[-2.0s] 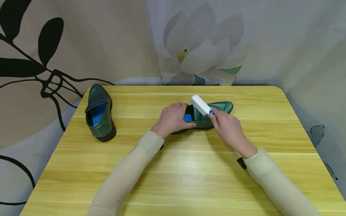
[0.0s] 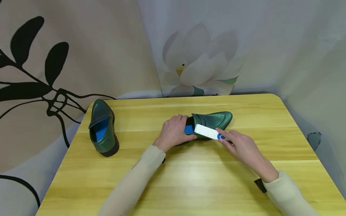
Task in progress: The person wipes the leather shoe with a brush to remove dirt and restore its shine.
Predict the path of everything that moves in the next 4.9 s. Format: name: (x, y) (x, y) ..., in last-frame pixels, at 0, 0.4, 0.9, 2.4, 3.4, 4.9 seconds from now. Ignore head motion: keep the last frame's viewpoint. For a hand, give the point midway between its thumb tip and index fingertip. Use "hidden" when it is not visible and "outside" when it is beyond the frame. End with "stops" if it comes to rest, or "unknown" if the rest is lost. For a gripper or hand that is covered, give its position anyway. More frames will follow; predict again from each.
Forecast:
green leather loafer: (202, 121) (201, 130) (200, 122) (201, 127) stops
white shoe brush with blue handle: (212, 134) (207, 123) (209, 132) (208, 119) (207, 118) (206, 114)
right hand: (215, 135) (210, 126) (211, 133) (210, 121) (207, 123) (208, 115)

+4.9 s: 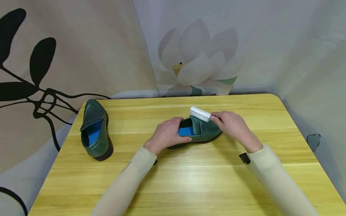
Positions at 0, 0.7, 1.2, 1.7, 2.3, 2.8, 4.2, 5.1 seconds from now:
green leather loafer: (197, 129) (196, 124) (194, 122) (194, 119) (196, 122) stops
white shoe brush with blue handle: (205, 116) (216, 130) (210, 125) (211, 131) (215, 118) (218, 115) (230, 108) (220, 121)
right hand: (207, 117) (219, 136) (210, 132) (213, 137) (218, 125) (221, 119) (231, 114) (223, 126)

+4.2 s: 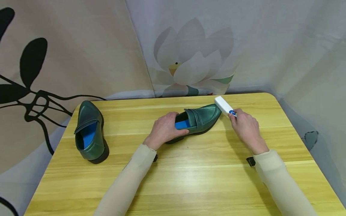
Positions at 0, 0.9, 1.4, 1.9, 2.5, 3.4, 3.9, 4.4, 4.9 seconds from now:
white shoe brush with blue handle: (227, 108) (217, 121) (218, 121) (224, 113) (228, 104) (235, 106) (212, 106) (239, 108) (222, 106)
right hand: (228, 114) (220, 126) (222, 126) (226, 118) (229, 110) (236, 112) (216, 112) (240, 114) (224, 112)

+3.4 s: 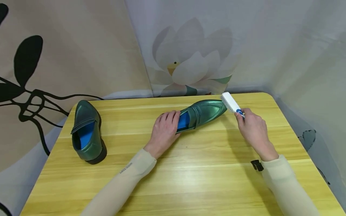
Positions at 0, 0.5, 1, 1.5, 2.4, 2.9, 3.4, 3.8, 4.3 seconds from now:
white shoe brush with blue handle: (234, 106) (211, 106) (238, 108) (221, 106) (233, 106) (210, 106) (226, 107) (234, 108) (235, 110)
right hand: (235, 112) (215, 112) (239, 114) (223, 112) (235, 113) (213, 111) (228, 112) (236, 115) (237, 116)

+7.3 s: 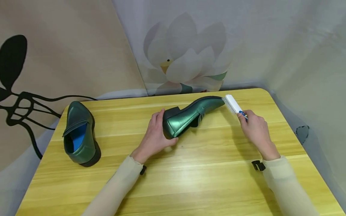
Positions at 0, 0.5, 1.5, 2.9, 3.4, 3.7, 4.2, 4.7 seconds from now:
green leather loafer: (190, 115) (190, 116) (190, 117) (192, 113) (194, 114) (190, 122) stops
white shoe brush with blue handle: (236, 107) (222, 105) (216, 104) (195, 123) (192, 120) (198, 116) (195, 115) (199, 114)
left hand: (168, 124) (167, 127) (172, 127) (172, 126) (176, 127) stops
right hand: (237, 114) (225, 111) (217, 110) (197, 128) (197, 124) (201, 121) (198, 121) (202, 120)

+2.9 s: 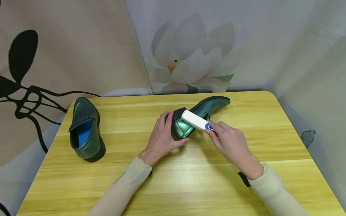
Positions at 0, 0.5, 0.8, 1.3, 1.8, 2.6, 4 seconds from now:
green leather loafer: (198, 113) (200, 114) (196, 122) (195, 122) (197, 122) (200, 114) (198, 122)
white shoe brush with blue handle: (200, 122) (197, 120) (204, 116) (201, 115) (205, 115) (205, 121) (209, 118)
right hand: (203, 128) (202, 124) (206, 121) (204, 121) (207, 120) (208, 125) (213, 123)

